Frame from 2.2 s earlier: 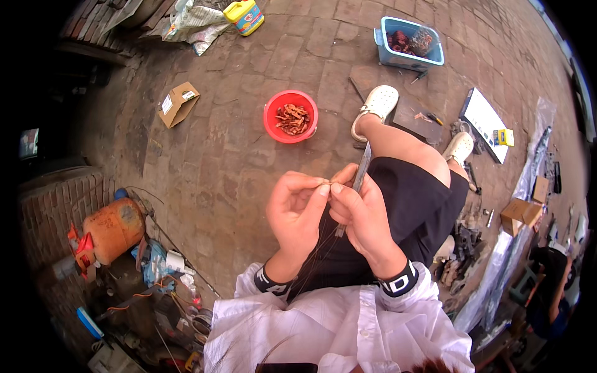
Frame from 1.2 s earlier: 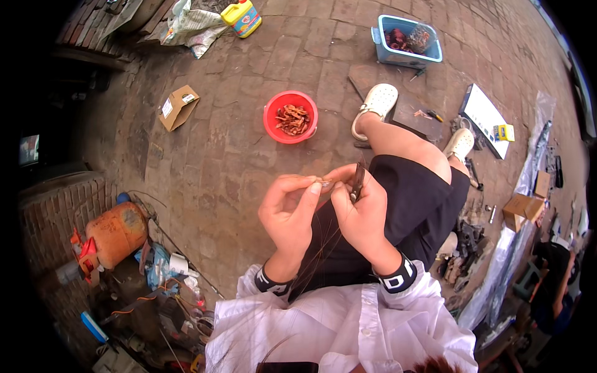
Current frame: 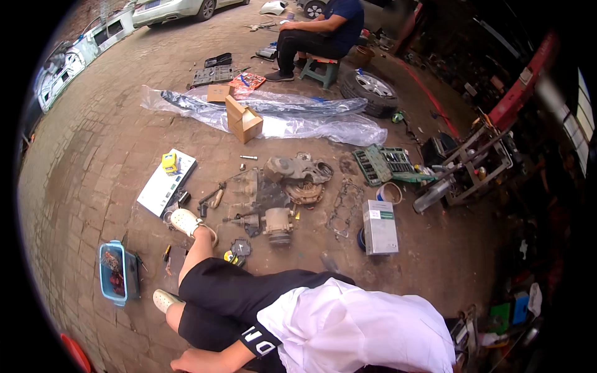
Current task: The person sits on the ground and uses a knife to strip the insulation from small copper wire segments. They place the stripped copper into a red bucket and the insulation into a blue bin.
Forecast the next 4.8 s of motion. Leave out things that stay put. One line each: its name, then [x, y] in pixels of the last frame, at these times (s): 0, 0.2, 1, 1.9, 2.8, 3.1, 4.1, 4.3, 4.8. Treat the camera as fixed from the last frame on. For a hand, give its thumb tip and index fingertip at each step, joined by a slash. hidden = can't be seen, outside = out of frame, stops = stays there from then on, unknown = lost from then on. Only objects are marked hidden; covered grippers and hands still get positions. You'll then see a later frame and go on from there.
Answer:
left hand: [180, 352]/[170, 354] [164, 295]/[154, 293] [194, 240]/[187, 237] [166, 258]/[158, 254] [152, 349]/[143, 338] outside/[160, 371] outside outside outside
right hand: outside/[183, 372] outside [171, 366]/[170, 367] [174, 348]/[173, 341] [184, 370]/[184, 363] outside outside outside outside

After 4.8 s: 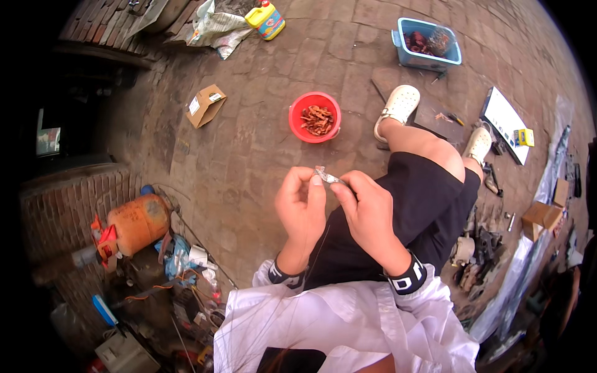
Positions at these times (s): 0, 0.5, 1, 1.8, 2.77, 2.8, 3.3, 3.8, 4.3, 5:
metal knife blade: [330, 179] [321, 174] hidden hidden [336, 180] [336, 182] [326, 180] [334, 152] [315, 178] [335, 159]
small copper wire segment: [319, 171] [315, 167] [347, 170] hidden [324, 173] [324, 175] [319, 176] [314, 176] [306, 175] [292, 181]
red plastic bucket: [314, 117] [314, 117] [314, 117] [269, 142] [264, 180] stops
left hand: [314, 174]/[319, 178] [313, 171]/[314, 179] [343, 171]/[348, 175] [274, 155]/[277, 155] [323, 176]/[326, 176] [325, 179]/[327, 179] [320, 180]/[318, 184] [313, 181]/[314, 186] [305, 177]/[308, 183] [292, 181]/[295, 187]
right hand: [333, 187]/[343, 187] [325, 179]/[327, 189] [376, 154]/[369, 171] [376, 159]/[367, 175] [343, 189]/[342, 166] [342, 192]/[342, 167] [330, 190]/[331, 169] [335, 161]/[333, 148] [328, 190]/[322, 173] [337, 171]/[336, 154]

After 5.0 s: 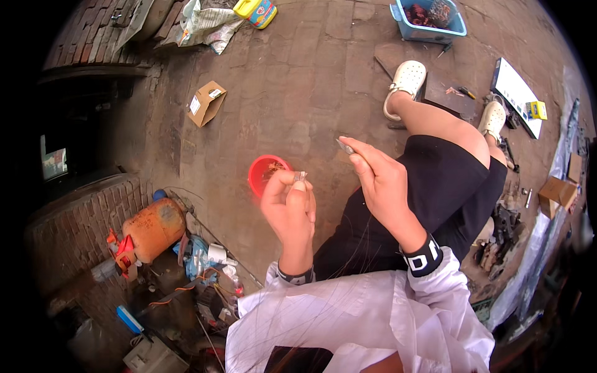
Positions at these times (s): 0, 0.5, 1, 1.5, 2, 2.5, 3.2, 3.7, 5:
metal knife blade: [345, 147] [326, 173] [326, 170] [334, 161] [332, 157] [373, 166] [384, 168] [382, 158] [366, 155]
small copper wire segment: [300, 176] [314, 163] [315, 164] [314, 165] [319, 167] [332, 169] [346, 173] [345, 168] [340, 170]
left hand: [301, 177]/[305, 183] [311, 167]/[315, 174] [311, 168]/[316, 174] [311, 169]/[316, 174] [319, 172]/[324, 180] [328, 172]/[335, 176] [344, 175]/[344, 181] [342, 173]/[341, 177] [340, 174]/[344, 178]
right hand: [348, 160]/[346, 142] [337, 186]/[333, 162] [334, 183]/[335, 163] [343, 169]/[339, 153] [346, 163]/[347, 147] [350, 171]/[344, 167] [356, 175]/[356, 175] [356, 170]/[352, 168] [366, 165]/[358, 171]

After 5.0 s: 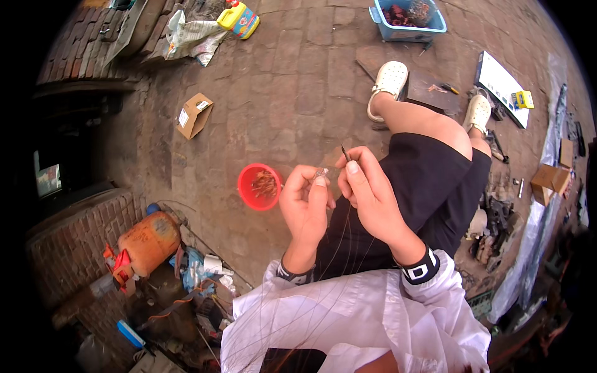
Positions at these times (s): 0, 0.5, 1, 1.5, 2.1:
metal knife blade: [346, 156] [360, 176] [358, 173] [335, 184] [334, 179]
left hand: [322, 176]/[326, 179] [323, 182]/[326, 188] [321, 180]/[326, 184] [301, 173]/[310, 184] [317, 177]/[318, 176]
right hand: [346, 166]/[340, 172] [336, 181]/[340, 183] [340, 177]/[339, 186] [336, 192]/[335, 189] [340, 187]/[336, 186]

